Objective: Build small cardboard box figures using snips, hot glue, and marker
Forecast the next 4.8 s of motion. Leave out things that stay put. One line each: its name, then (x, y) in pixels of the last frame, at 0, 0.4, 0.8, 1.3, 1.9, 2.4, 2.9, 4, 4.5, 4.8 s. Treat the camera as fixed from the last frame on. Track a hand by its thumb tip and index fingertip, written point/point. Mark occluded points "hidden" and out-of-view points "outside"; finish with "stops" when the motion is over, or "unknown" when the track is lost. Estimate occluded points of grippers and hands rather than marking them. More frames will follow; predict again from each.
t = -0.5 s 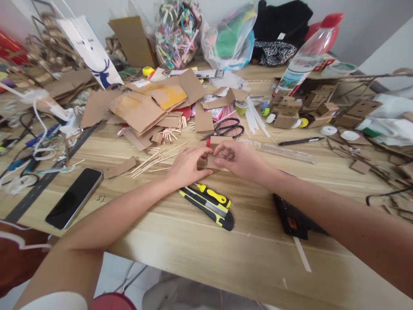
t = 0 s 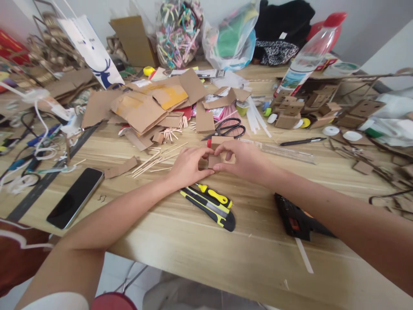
small flat cardboard piece: (215, 161) (214, 161) (214, 161) (214, 161) (215, 160) (214, 157) (232, 149) (238, 141) (287, 136) (313, 142)
purple-handled snips: hidden hidden hidden hidden hidden hidden hidden (298, 158) (328, 164) (366, 171)
left hand: (210, 170)/(214, 156) (210, 171)/(214, 156) (211, 171)/(214, 157) (210, 169)/(211, 157) (210, 169)/(212, 157) (208, 169)/(209, 145) (237, 161)/(219, 158) (244, 150)/(223, 150) (292, 146)/(261, 143) (318, 147)/(284, 145)
right hand: (212, 167)/(211, 157) (212, 166)/(210, 157) (214, 165)/(211, 157) (213, 165)/(211, 159) (213, 167)/(212, 160) (214, 152)/(220, 150) (259, 160)/(266, 143) (296, 166)/(299, 170) (335, 161)/(276, 173) (364, 154)/(304, 174)

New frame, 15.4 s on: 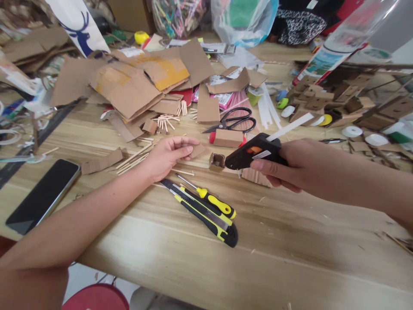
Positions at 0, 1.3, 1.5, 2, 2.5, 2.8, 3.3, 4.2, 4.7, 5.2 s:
small flat cardboard piece: (197, 151) (197, 151) (197, 151) (197, 151) (197, 151) (197, 151) (197, 151) (196, 151) (191, 144) (253, 187)
black hot glue gun: (257, 154) (244, 152) (243, 152) (249, 152) (258, 156) (259, 156) (257, 154) (290, 134) (360, 226) (339, 241)
left hand: (200, 153)/(198, 144) (199, 154)/(198, 144) (199, 153)/(198, 145) (200, 154)/(198, 145) (200, 153)/(198, 145) (200, 154)/(198, 145) (200, 153)/(197, 145) (199, 153)/(196, 144) (196, 149)/(192, 132) (257, 198)/(242, 177)
right hand: (252, 162)/(277, 180) (242, 161)/(263, 172) (241, 161)/(259, 170) (244, 162)/(268, 175) (251, 163)/(279, 180) (243, 162)/(278, 179) (240, 159)/(272, 181) (275, 137)/(291, 171) (343, 222)/(327, 201) (320, 216)/(306, 208)

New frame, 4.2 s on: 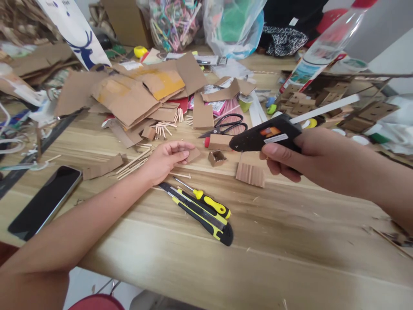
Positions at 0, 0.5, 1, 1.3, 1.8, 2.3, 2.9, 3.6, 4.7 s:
small flat cardboard piece: (192, 155) (187, 148) (243, 186) (269, 182) (259, 144) (251, 166) (248, 180) (246, 180) (245, 182)
small open cardboard box: (217, 158) (217, 158) (214, 158) (213, 158) (212, 158) (218, 171) (217, 182) (217, 183) (221, 184)
black hot glue gun: (270, 138) (338, 218) (341, 248) stops
left hand: (195, 157)/(193, 149) (192, 153)/(188, 137) (246, 195)/(233, 177) (238, 178)/(229, 161) (217, 170)/(210, 152) (225, 180)/(224, 167) (233, 193)/(231, 178) (233, 193)/(234, 179) (234, 193)/(235, 178)
right hand: (259, 141)/(279, 171) (330, 217)/(316, 199) (302, 210)/(291, 204) (271, 173)/(267, 174) (263, 142)/(254, 139) (251, 162)/(250, 158) (252, 174)/(246, 173) (250, 170)/(242, 174) (255, 172)/(243, 180)

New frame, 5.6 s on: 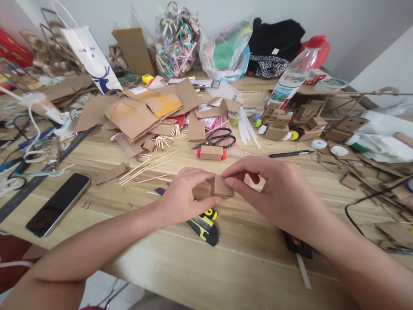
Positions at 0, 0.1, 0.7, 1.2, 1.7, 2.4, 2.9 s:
small flat cardboard piece: (223, 185) (223, 185) (220, 181) (218, 177) (216, 177) (212, 174) (212, 166)
small open cardboard box: (208, 189) (208, 190) (212, 186) (214, 184) (212, 185) (209, 183) (210, 176)
left hand: (219, 196)/(220, 183) (219, 196)/(220, 183) (213, 193)/(214, 182) (214, 191)/(215, 181) (216, 191)/(219, 182) (215, 190)/(218, 177) (212, 182)/(211, 176)
right hand: (231, 178)/(220, 184) (231, 178)/(220, 183) (224, 184)/(216, 185) (226, 185)/(211, 180) (224, 184)/(208, 180) (226, 183)/(199, 177) (227, 180)/(206, 167)

